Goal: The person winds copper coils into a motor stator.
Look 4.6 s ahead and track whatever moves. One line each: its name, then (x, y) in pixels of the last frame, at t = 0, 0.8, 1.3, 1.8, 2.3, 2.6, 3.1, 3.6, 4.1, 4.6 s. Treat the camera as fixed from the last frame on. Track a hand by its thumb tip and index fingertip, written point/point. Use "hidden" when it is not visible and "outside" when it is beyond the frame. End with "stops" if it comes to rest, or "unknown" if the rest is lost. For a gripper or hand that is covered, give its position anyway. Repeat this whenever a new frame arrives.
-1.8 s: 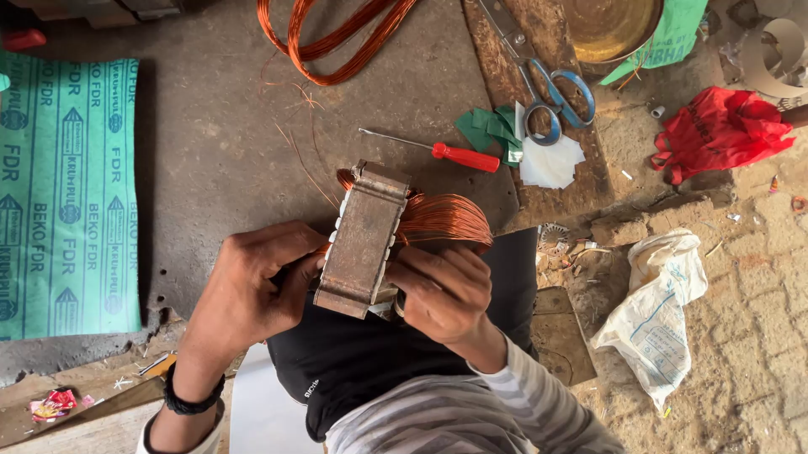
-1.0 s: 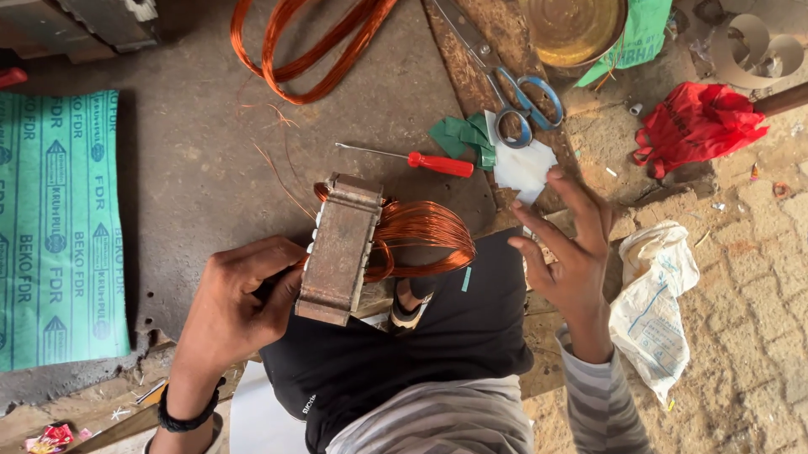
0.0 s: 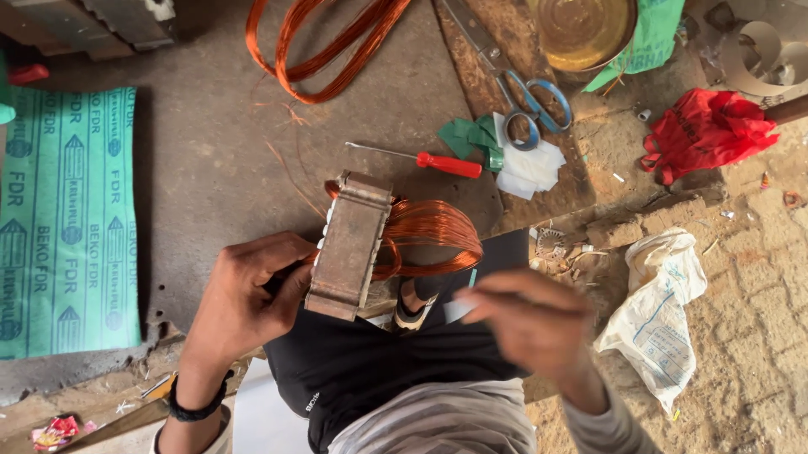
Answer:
steel motor stator: (350, 247) (353, 246) (356, 247) (354, 244) (350, 233) (347, 229) (341, 230) (338, 235) stops
copper wire coil: (433, 236) (435, 225) (438, 228) (437, 224) (427, 198) (420, 182) (395, 222) (385, 223) (391, 235) (386, 228)
small white insulation strip: (457, 310) (380, 274) (388, 279) (380, 280) (384, 264) (387, 254) (382, 254) stops
left hand: (310, 268)/(318, 255) (316, 267)/(323, 256) (316, 268)/(325, 255) (316, 267)/(324, 252) (323, 272)/(322, 257) (326, 270)/(327, 246) (319, 253)/(319, 257) (308, 238)/(312, 230) (298, 239)/(306, 223) (289, 236)/(307, 209)
right hand: (475, 301)/(466, 292) (391, 279)/(386, 269) (391, 291)/(390, 274) (385, 280)/(385, 266) (352, 296)/(363, 274) (431, 243)/(419, 217) (411, 198)/(406, 185) (372, 216)/(400, 198) (391, 220)/(397, 206) (391, 213)/(392, 200)

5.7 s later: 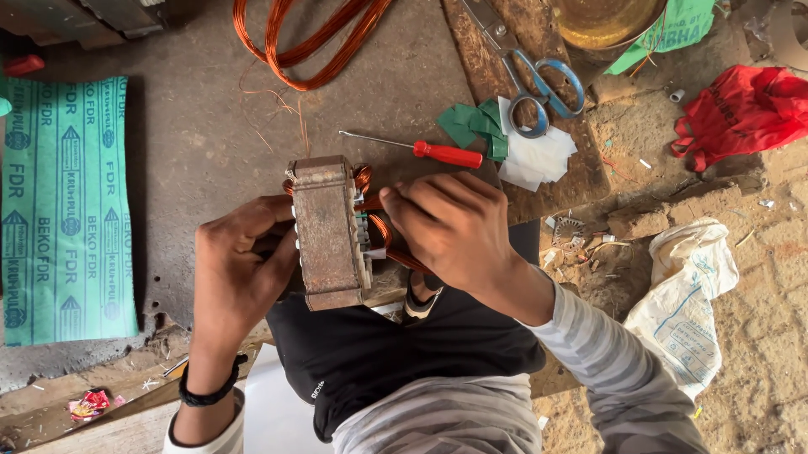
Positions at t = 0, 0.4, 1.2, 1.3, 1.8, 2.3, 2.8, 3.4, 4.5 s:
steel motor stator: (327, 233) (330, 235) (337, 235) (337, 236) (339, 235) (336, 236) (339, 235) stops
copper wire coil: (385, 233) (384, 235) (399, 244) (399, 245) (398, 248) (397, 253) (391, 210) (418, 243) (431, 258)
small white insulation strip: (375, 253) (378, 255) (381, 255) (382, 256) (380, 255) (378, 256) (375, 261) (395, 207) (374, 209)
right hand: (389, 207)/(389, 198) (383, 221)/(376, 199) (384, 211)/(383, 201) (382, 207)/(381, 197) (381, 207)/(383, 200) (381, 217)/(375, 204) (383, 267)/(380, 259) (418, 215)/(421, 213) (375, 212)/(380, 203)

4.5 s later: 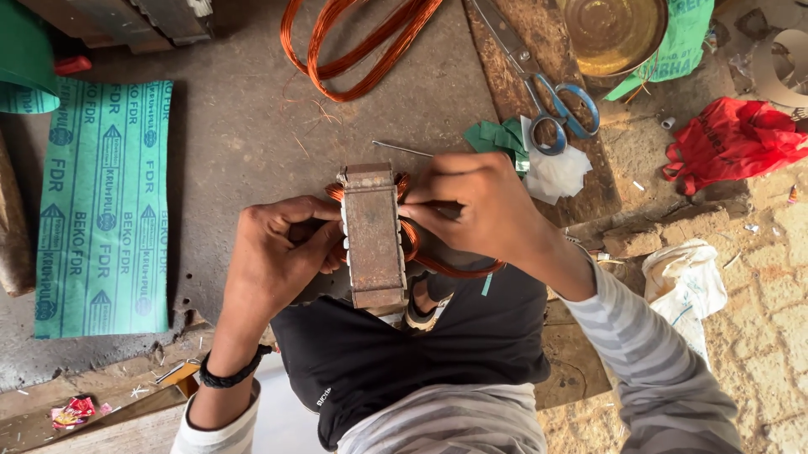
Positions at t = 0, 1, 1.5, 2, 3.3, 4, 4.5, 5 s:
copper wire coil: (454, 259) (461, 219) (451, 233) (458, 225) (460, 218) (459, 218) (455, 222) (434, 222)
left hand: (345, 221)/(354, 217) (346, 250)/(359, 236) (353, 249)/(364, 223) (345, 248)/(356, 236) (353, 247)/(366, 215) (349, 246)/(354, 236) (344, 251)/(358, 234) (334, 238)/(336, 204)
right hand: (406, 212)/(410, 204) (469, 186)/(487, 215) (477, 212)/(472, 193) (427, 266)/(429, 247) (474, 270)/(462, 216) (518, 220)/(497, 202) (512, 228)/(501, 209) (447, 249)/(426, 253)

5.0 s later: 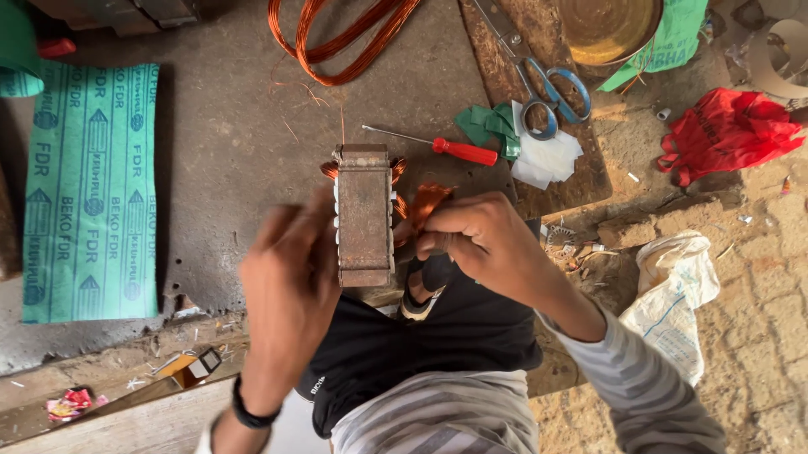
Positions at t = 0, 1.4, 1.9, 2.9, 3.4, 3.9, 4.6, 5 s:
copper wire coil: (425, 208) (395, 212) (393, 237) (403, 219) (395, 224) stops
left hand: (325, 225)/(327, 191) (342, 230)/(361, 224) (316, 213)/(307, 245) (324, 232)/(344, 216) (349, 299)/(325, 233) (296, 257)/(336, 211) (310, 233)/(331, 219) (323, 229)/(336, 213)
right hand: (439, 235)/(417, 240) (412, 268)/(383, 253) (406, 280)/(401, 237) (396, 251)/(402, 232) (391, 259)/(394, 236) (372, 259)/(380, 244) (370, 261)/(378, 244) (378, 254)/(386, 242)

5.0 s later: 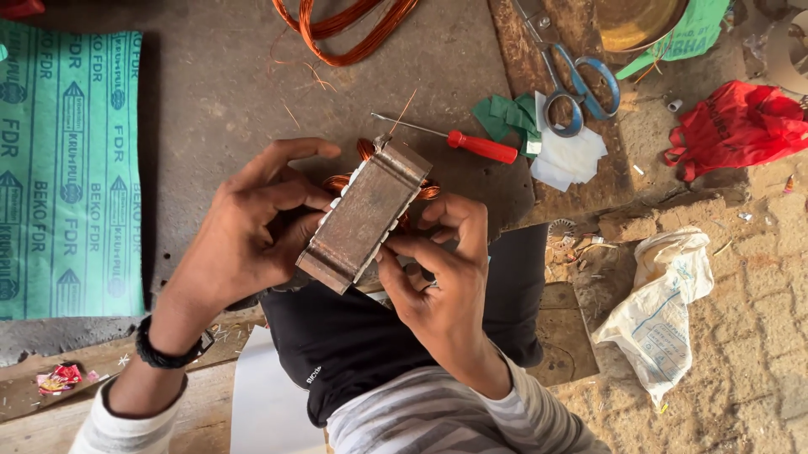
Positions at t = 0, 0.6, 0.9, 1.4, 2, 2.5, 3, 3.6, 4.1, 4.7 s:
copper wire coil: (403, 224) (391, 232) (395, 241) (399, 242) (400, 244) (396, 242) (401, 235) (403, 233) (405, 225) (412, 227)
small white insulation strip: hidden hidden hidden (548, 191) (554, 219) (466, 272) (384, 260) (381, 261) (380, 261) hidden
left hand: (320, 224)/(335, 208) (303, 252)/(327, 226) (325, 289)/(319, 239) (333, 270)/(330, 237) (324, 268)/(330, 235) (319, 268)/(328, 233) (320, 268)/(328, 230) (324, 269)/(334, 229) (323, 266)/(333, 226) (365, 269)/(291, 166)
right hand: (379, 252)/(389, 240) (403, 272)/(398, 255) (540, 224)/(566, 183) (542, 224)/(560, 194) (573, 224)/(562, 206) (503, 268)/(479, 258) (394, 269)/(390, 253) (386, 261)/(389, 248) stops

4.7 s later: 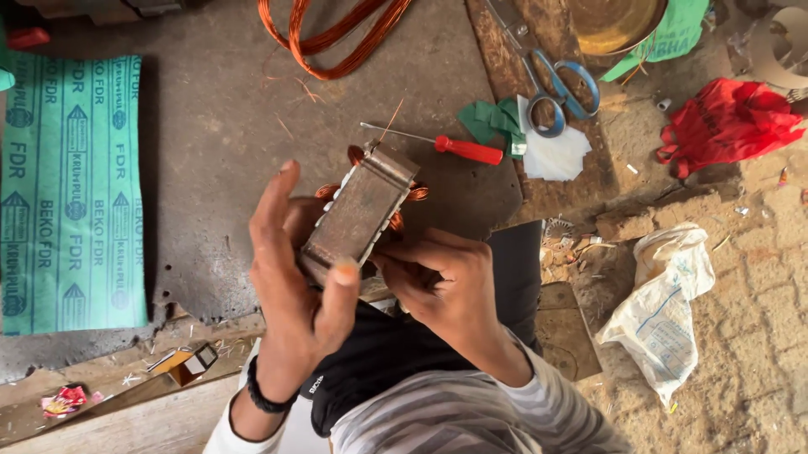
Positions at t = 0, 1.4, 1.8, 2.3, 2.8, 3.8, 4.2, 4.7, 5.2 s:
steel motor stator: (360, 212) (359, 230) (355, 228) (410, 167) (409, 162) (351, 215) (359, 224) (349, 232) (356, 231)
copper wire coil: (395, 223) (385, 261) (379, 263) (394, 254) (395, 245) (380, 246) (365, 267) (389, 235) (399, 225)
left hand: (351, 264)/(282, 173) (342, 281)/(356, 166) (349, 269)/(361, 197) (417, 162)/(374, 167) (414, 159)/(365, 191) (312, 301)/(215, 201) (453, 334)/(258, 242) (345, 318)/(344, 153) (350, 294)/(317, 244)
right hand: (380, 258)/(382, 247) (388, 291)/(404, 233) (366, 336)/(367, 279) (405, 236)/(404, 239) (427, 211)/(426, 208) (611, 437)/(593, 433) (406, 301)/(432, 198) (419, 316)/(426, 276) (381, 290)/(394, 248)

